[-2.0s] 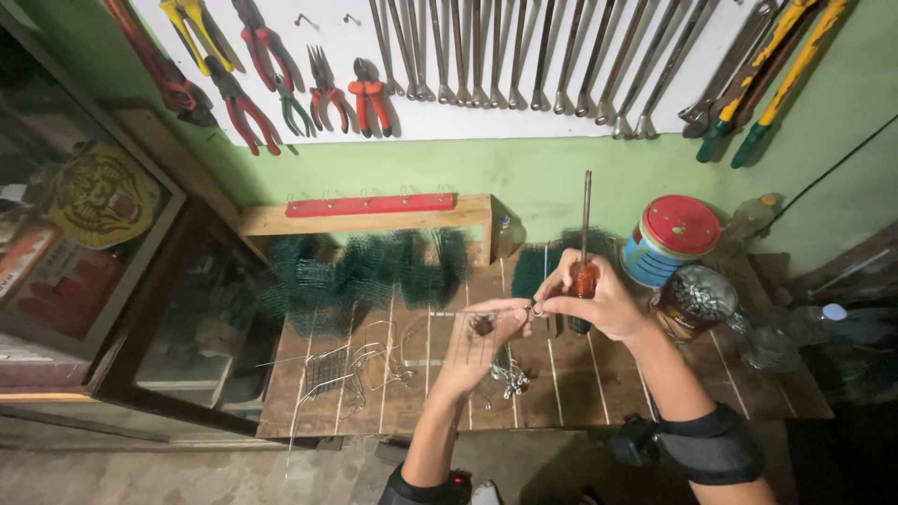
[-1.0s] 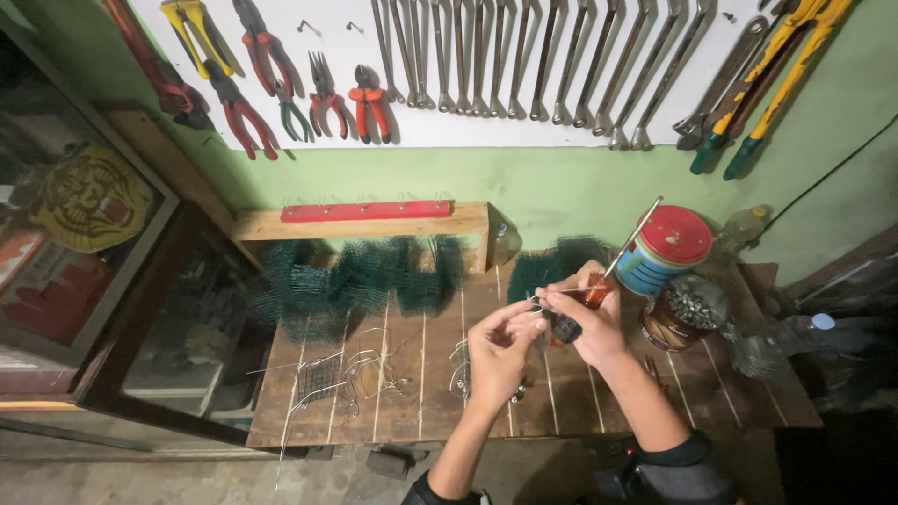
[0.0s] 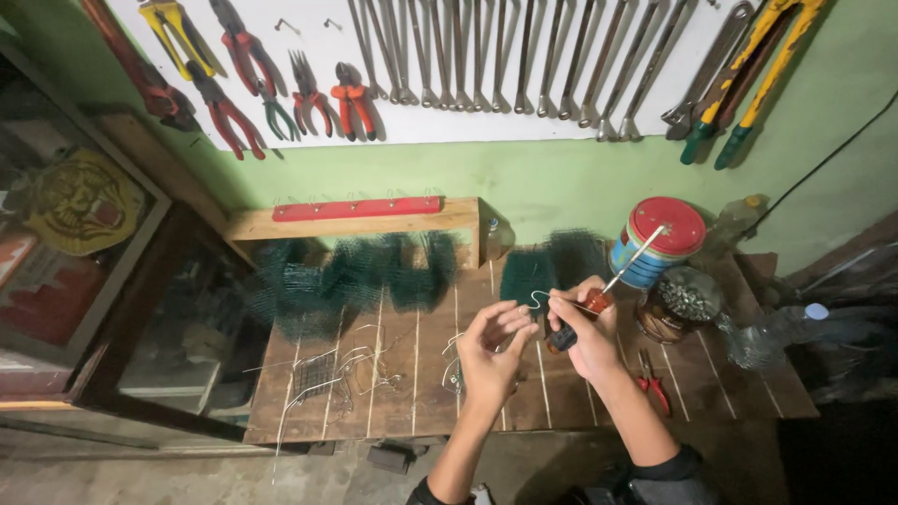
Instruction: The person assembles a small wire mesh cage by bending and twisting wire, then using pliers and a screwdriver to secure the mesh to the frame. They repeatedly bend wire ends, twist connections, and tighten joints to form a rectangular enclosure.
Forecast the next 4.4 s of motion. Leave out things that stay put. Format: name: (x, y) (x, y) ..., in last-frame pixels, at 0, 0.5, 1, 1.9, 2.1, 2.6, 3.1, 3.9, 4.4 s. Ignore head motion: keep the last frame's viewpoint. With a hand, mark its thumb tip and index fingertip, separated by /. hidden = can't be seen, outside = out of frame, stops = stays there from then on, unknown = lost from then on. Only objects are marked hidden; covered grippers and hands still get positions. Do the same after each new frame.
screwdriver with orange and black handle: (600, 297) (618, 328) (592, 358) (586, 345) stops
small wire mesh panel with wire frame: (572, 306) (581, 347) (563, 350) (597, 351) (609, 348) (619, 293) (626, 287) (615, 291) (577, 288)
bent wire hook: (539, 299) (549, 280) (542, 279) (578, 274) (596, 270) (615, 282) (614, 274) (602, 274) (566, 275)
left hand: (531, 328)/(516, 303) (552, 300)/(541, 284) (555, 302)/(551, 286) (589, 305)/(584, 286) (606, 307)/(603, 288) (611, 307)/(599, 286) (616, 294)/(600, 275) (606, 304)/(592, 300) (565, 306)/(555, 291)
right hand: (558, 302)/(583, 297) (598, 315)/(603, 310) (583, 365)/(578, 358) (614, 265)/(599, 252) (616, 283)/(604, 278) (629, 284)/(624, 275) (644, 282)/(646, 272) (635, 281)/(624, 272) (598, 291)/(591, 267)

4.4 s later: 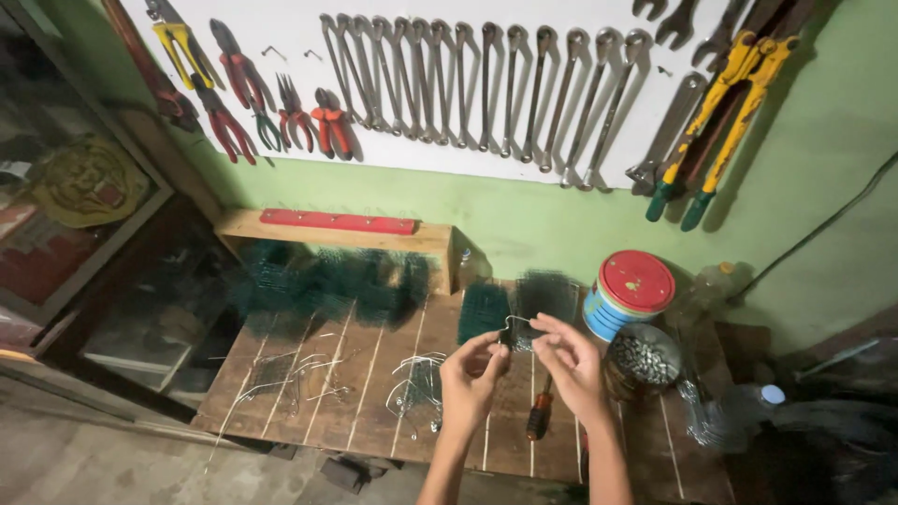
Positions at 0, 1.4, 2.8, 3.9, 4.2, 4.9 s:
small wire mesh panel with wire frame: (522, 335) (497, 386) (469, 322) (474, 335) (474, 338) (496, 350)
bent wire hook: (514, 320) (437, 323) (403, 314) (425, 299) (427, 303) (449, 327)
left hand: (504, 352)/(499, 334) (422, 352)/(428, 331) (403, 331)/(410, 315) (412, 332)/(415, 307) (414, 329)/(417, 307) (455, 338)/(450, 321)
right hand: (543, 342)/(542, 316) (477, 358)/(473, 348) (453, 320)/(458, 324) (478, 337)/(483, 338) (477, 340)/(481, 340) (509, 342)/(512, 348)

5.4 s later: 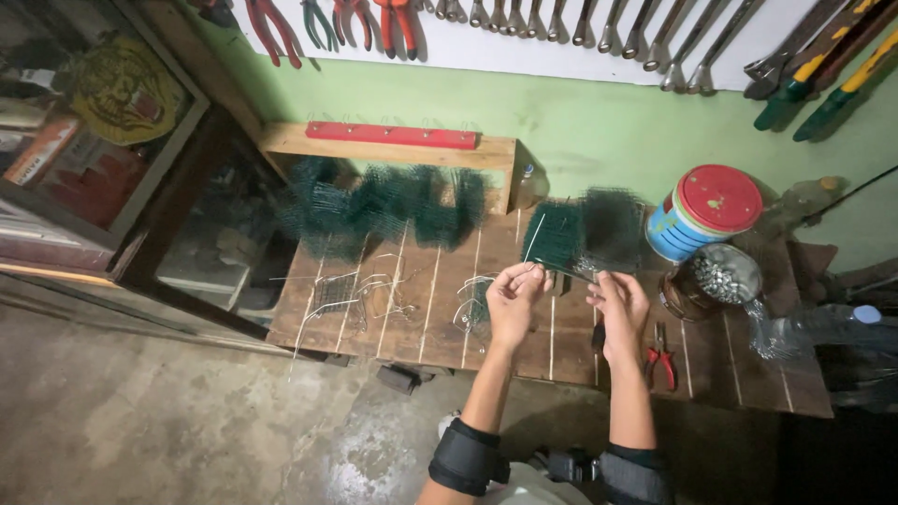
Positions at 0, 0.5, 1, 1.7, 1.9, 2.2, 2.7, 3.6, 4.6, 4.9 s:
small wire mesh panel with wire frame: (575, 276) (579, 298) (542, 308) (445, 270) (452, 267) (474, 276) (541, 289) (564, 320) (560, 334) (559, 338)
bent wire hook: (532, 250) (533, 247) (508, 253) (482, 210) (494, 212) (528, 215) (576, 225) (586, 253) (578, 267) (580, 268)
left hand: (536, 272)/(534, 265) (532, 268)/(526, 248) (506, 261)/(507, 238) (470, 233)/(482, 221) (480, 236)/(494, 225) (514, 238)/(526, 229) (570, 252)/(573, 241) (594, 275)/(587, 268) (589, 288)/(577, 282) (592, 293)/(578, 285)
right hand: (604, 277)/(603, 273) (604, 279)/(605, 275) (549, 293)/(547, 268) (505, 266)/(502, 261) (544, 269)/(538, 266) (597, 275)/(590, 270) (743, 274)/(732, 271) (659, 271)/(654, 256) (654, 285)/(646, 272) (654, 285)/(643, 269)

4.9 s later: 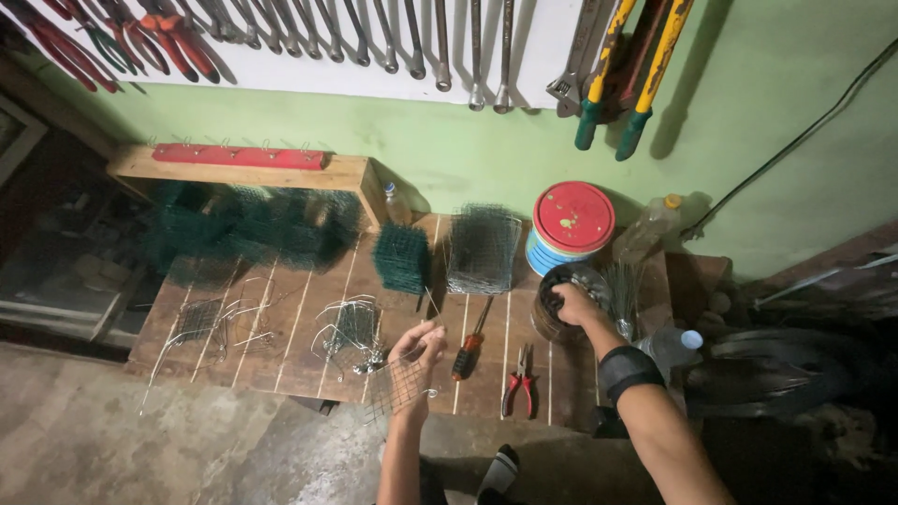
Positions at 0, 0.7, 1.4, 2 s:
small wire mesh panel with wire frame: (404, 384) (401, 393) (384, 390) (408, 370)
bent wire hook: (432, 307) (425, 315) (407, 312) (435, 291)
left hand: (440, 335)/(434, 324) (433, 343)/(427, 332) (414, 338)/(409, 327) (440, 317)/(438, 307)
right hand: (558, 310)/(550, 292) (557, 311)/(553, 296) (564, 290)/(576, 289) (605, 271)/(615, 276)

